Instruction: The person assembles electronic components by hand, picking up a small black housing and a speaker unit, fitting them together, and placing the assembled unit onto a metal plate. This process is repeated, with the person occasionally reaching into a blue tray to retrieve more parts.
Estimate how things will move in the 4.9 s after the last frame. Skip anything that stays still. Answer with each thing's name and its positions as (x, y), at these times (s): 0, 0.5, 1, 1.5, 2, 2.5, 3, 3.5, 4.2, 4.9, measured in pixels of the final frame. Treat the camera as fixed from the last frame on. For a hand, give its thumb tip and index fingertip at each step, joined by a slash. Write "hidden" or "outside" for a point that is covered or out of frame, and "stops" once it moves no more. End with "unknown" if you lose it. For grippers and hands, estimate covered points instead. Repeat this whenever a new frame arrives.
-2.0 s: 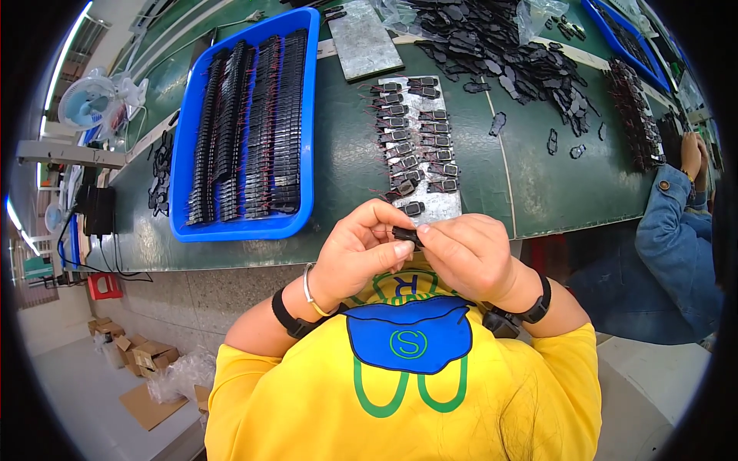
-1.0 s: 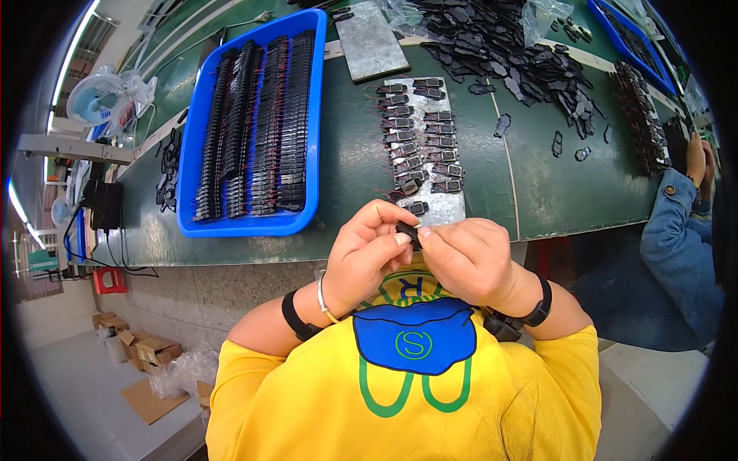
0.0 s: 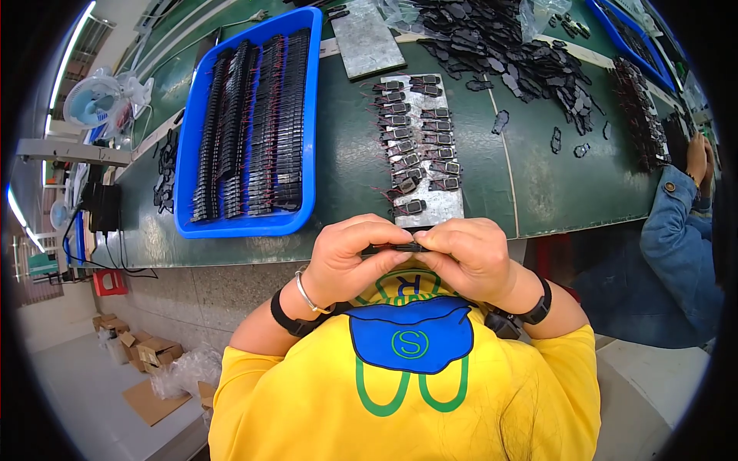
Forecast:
flat black plastic cover: (409, 244) (414, 252) (410, 242) (408, 241) (412, 235) (411, 234) (411, 240) (410, 246) (407, 246) (482, 176)
left hand: (400, 257)/(406, 237) (406, 263)/(409, 248) (401, 254)/(402, 236) (398, 258)/(399, 234) (388, 248)/(391, 230) (391, 242)/(395, 233) (393, 255)/(403, 232) (391, 262)/(398, 242) (391, 264)/(394, 244) (386, 249)/(388, 230)
right hand: (420, 252)/(424, 239) (421, 256)/(425, 249) (419, 252)/(419, 238) (418, 251)/(419, 236) (423, 247)/(423, 231) (424, 243)/(424, 225) (422, 250)/(424, 227) (416, 256)/(421, 233) (419, 262)/(419, 238) (483, 205)/(489, 181)

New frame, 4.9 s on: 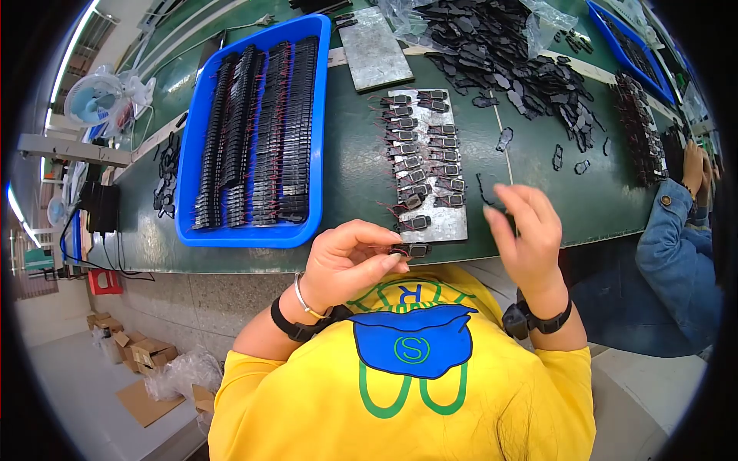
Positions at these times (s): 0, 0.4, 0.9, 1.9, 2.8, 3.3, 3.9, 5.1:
black speaker housing with wires: (413, 250) (424, 257) (425, 246) (422, 235) (418, 256) (424, 246) (418, 240) (419, 251)
flat black plastic cover: (485, 192) (486, 187) (486, 187) (486, 187) (486, 187) (486, 187) (487, 184) (418, 243)
left hand: (390, 262)/(393, 244) (405, 267)/(411, 244) (407, 259)/(411, 252) (415, 253)/(417, 224) (403, 248)/(408, 248) (397, 240)/(401, 240) (395, 237)/(399, 237) (397, 231)/(407, 234)
right hand: (485, 220)/(492, 197) (433, 269)/(431, 247) (435, 256)/(434, 240) (440, 252)/(432, 239) (437, 265)/(430, 255) (499, 194)/(504, 182) (499, 189)/(502, 179) (441, 254)/(438, 239)

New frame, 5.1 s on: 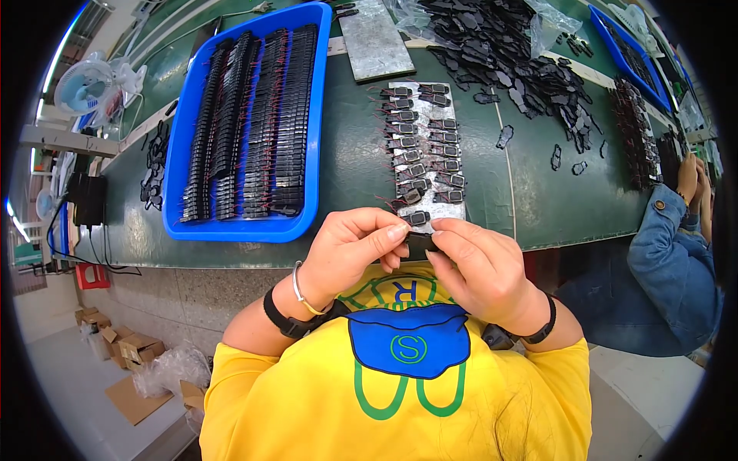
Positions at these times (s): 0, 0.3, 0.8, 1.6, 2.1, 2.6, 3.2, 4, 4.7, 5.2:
black speaker housing with wires: (419, 248) (419, 251) (415, 249) (413, 251) (413, 244) (413, 248) (306, 211) (215, 179) hidden hidden
flat black plastic cover: (421, 241) (422, 246) (418, 246) (414, 249) (416, 242) (414, 249) (296, 207) (215, 178) hidden hidden
black speaker housing with wires: (415, 218) (415, 218) (415, 218) (415, 218) (415, 218) (415, 218) (415, 218) (415, 218) (415, 219) (413, 242)
left hand: (396, 227)/(406, 231) (399, 240)/(407, 238) (400, 259)/(400, 245) (403, 256)/(404, 245) (397, 252)/(396, 239) (391, 254)/(401, 235) (274, 237)/(276, 229) (213, 183)/(208, 180) (366, 301)/(364, 295) (395, 242)/(398, 232)
right hand: (440, 252)/(440, 236) (439, 256)/(441, 240) (430, 260)/(435, 244) (420, 259)/(425, 245) (423, 255)/(426, 236) (423, 254)/(425, 244) (417, 262)/(423, 259) (506, 189)/(467, 220) (431, 235)/(435, 216) (423, 249)/(426, 230)

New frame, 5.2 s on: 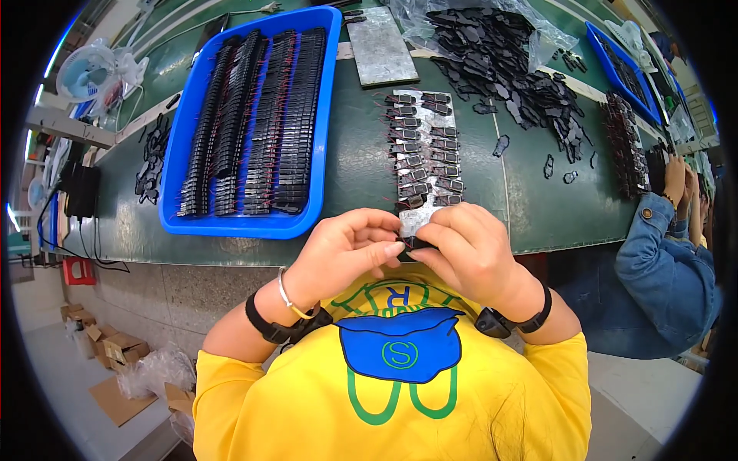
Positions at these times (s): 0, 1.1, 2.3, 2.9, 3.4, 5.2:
black speaker housing with wires: (413, 243) (416, 246) (423, 249) (420, 265) (416, 266) (429, 276)
flat black plastic cover: (502, 145) (502, 145) (502, 145) (500, 145) (513, 178) (427, 253)
left hand: (395, 243)/(398, 234) (400, 248)/(404, 235) (406, 237)/(410, 244) (394, 250)/(396, 254) (390, 253)/(394, 256) (405, 262)/(412, 265)
right hand: (422, 251)/(426, 231) (429, 260)/(428, 241) (430, 262)/(438, 239) (505, 149)/(501, 134) (511, 185)/(519, 174) (439, 267)/(439, 254)

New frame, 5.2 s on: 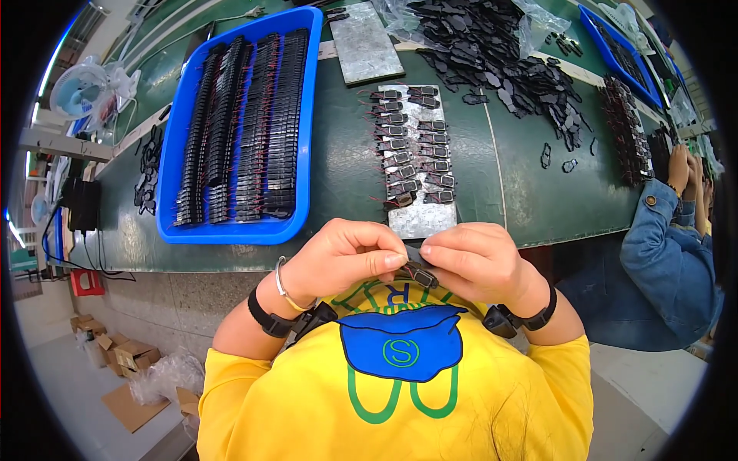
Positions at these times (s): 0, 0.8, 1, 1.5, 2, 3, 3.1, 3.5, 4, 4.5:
black speaker housing with wires: (421, 275) (419, 254) (418, 251) (418, 251) (414, 252) (414, 263) (413, 260) (416, 264) (404, 274) (217, 191)
flat black plastic cover: (417, 252) (422, 248) (420, 246) (420, 247) (417, 246) (417, 261) (418, 258) (420, 262) (399, 275) (214, 190)
left hand: (396, 261)/(404, 264) (402, 242)/(406, 245) (400, 239)/(408, 243) (401, 248)/(406, 247) (396, 262)/(394, 251) (401, 272)/(405, 256) (404, 272)/(408, 255) (399, 273)/(401, 258) (378, 278)/(386, 267) (210, 200)/(206, 195)
right hand: (433, 266)/(430, 252) (439, 265)/(438, 247) (437, 262)/(438, 243) (434, 260)/(435, 242) (425, 265)/(429, 237) (424, 271)/(430, 261) (424, 271)/(429, 261) (421, 272)/(422, 256) (407, 279)/(411, 268) (433, 253)/(439, 239)

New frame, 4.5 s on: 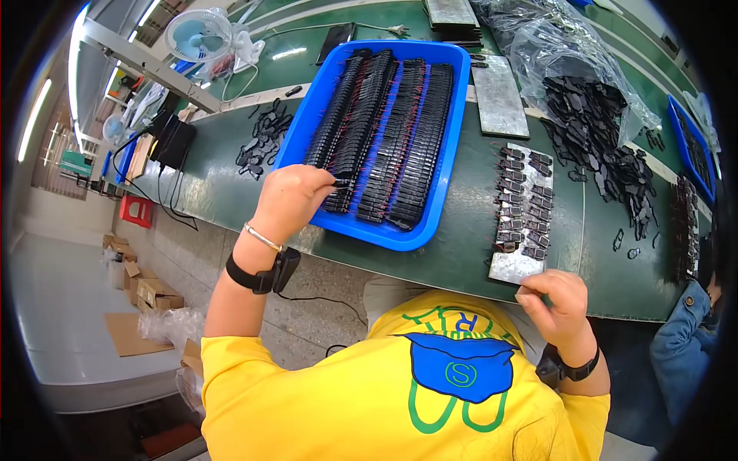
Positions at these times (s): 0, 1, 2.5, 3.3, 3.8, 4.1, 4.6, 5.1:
black speaker housing with wires: (505, 247) (504, 251) (508, 282) (509, 280) (506, 287) (493, 295) (490, 298) hidden
flat black plastic cover: hidden hidden hidden hidden hidden hidden (590, 165) (581, 197)
left hand: (331, 189)/(329, 182) (433, 299)/(439, 284) (491, 287)/(502, 284) (497, 279)/(501, 273) (490, 274)/(493, 281) (476, 275)/(477, 281) (472, 277)/(474, 283) unknown
right hand: (517, 297)/(526, 287) (510, 257)/(516, 248) (507, 296)/(516, 278) (516, 294)/(521, 281) (512, 305)/(519, 287) (598, 250)/(608, 235) (600, 188)/(593, 180) (587, 208)/(587, 194)

